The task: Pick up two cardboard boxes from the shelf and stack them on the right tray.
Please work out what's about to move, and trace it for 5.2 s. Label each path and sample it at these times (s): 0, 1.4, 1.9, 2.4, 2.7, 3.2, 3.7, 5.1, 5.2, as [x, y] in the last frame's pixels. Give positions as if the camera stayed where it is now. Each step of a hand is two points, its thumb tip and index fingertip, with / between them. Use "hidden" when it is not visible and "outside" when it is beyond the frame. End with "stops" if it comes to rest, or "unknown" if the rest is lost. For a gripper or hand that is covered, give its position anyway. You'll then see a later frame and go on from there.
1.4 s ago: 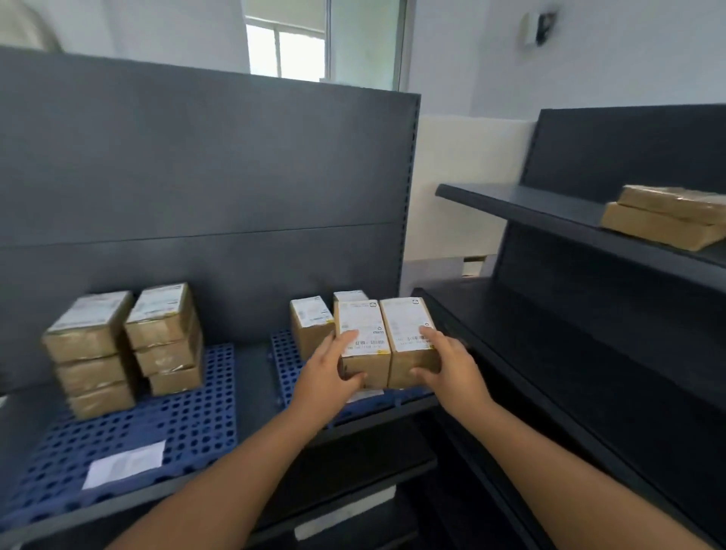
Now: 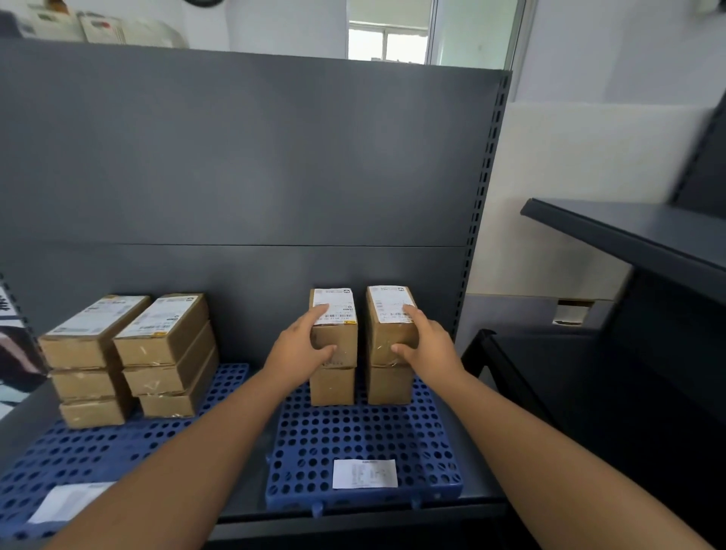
left hand: [334, 345]/[325, 303] [351, 410]/[349, 350] outside unknown
right hand: [395, 343]/[406, 304] [475, 445]/[512, 384] outside unknown

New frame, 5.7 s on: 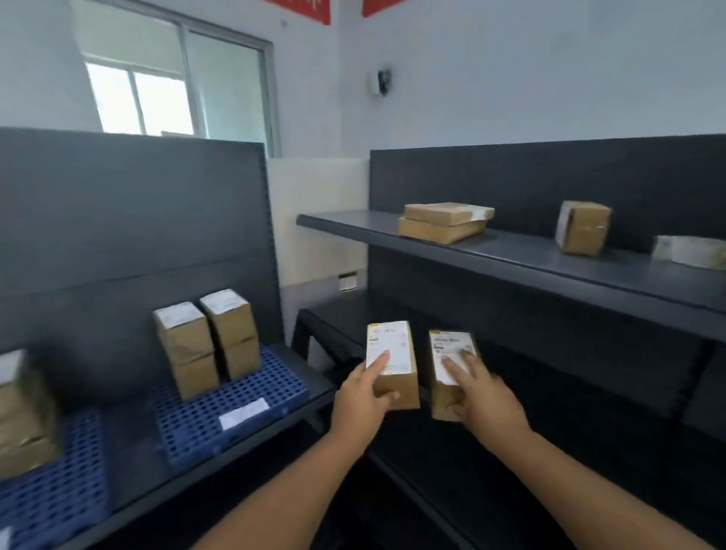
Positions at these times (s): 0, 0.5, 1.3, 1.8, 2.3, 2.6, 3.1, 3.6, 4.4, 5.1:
small cardboard box with white label: [392, 362] [225, 374] [212, 380] [206, 376] [207, 379] [211, 388] stops
small cardboard box with white label: [455, 372] [305, 362] [262, 358] [256, 354] [253, 356] [257, 364] stops
left hand: [395, 396]/[386, 353] [235, 400]/[219, 366] [218, 404]/[200, 372] [212, 401]/[195, 370] [214, 407]/[194, 373] [219, 403]/[185, 365] [287, 379]/[276, 340] [455, 390]/[445, 347] outside outside
right hand: [452, 403]/[446, 353] [305, 393]/[300, 348] [263, 388]/[248, 353] [257, 384]/[242, 349] [260, 386]/[242, 349] [266, 390]/[251, 348] [334, 381]/[332, 337] [498, 403]/[518, 360] outside outside

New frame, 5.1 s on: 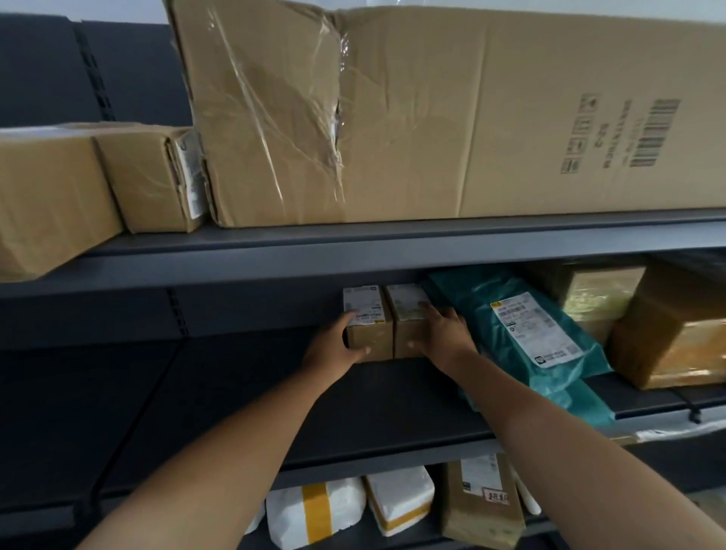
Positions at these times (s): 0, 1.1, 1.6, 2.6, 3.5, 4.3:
small cardboard box with white label: [368, 322] [98, 372] outside hidden hidden hidden
small cardboard box with white label: [411, 319] [165, 353] outside hidden hidden hidden
left hand: [369, 349]/[360, 309] [117, 403]/[92, 367] outside unknown
right hand: [412, 342]/[427, 299] [197, 372]/[192, 327] outside unknown

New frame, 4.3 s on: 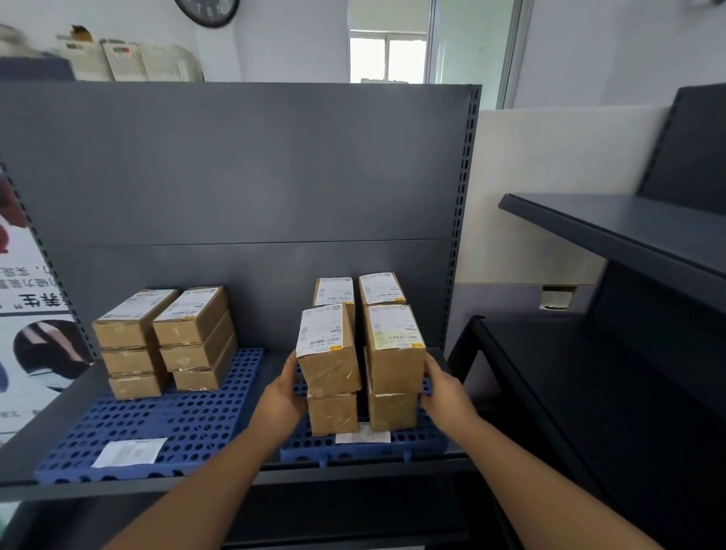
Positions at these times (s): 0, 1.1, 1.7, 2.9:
left hand: [305, 398]/[302, 345] [304, 387]/[297, 339] [314, 326]/[309, 309] [332, 325]/[331, 313]
right hand: [422, 395]/[417, 347] [424, 375]/[420, 335] [423, 331]/[424, 299] [404, 340]/[400, 307]

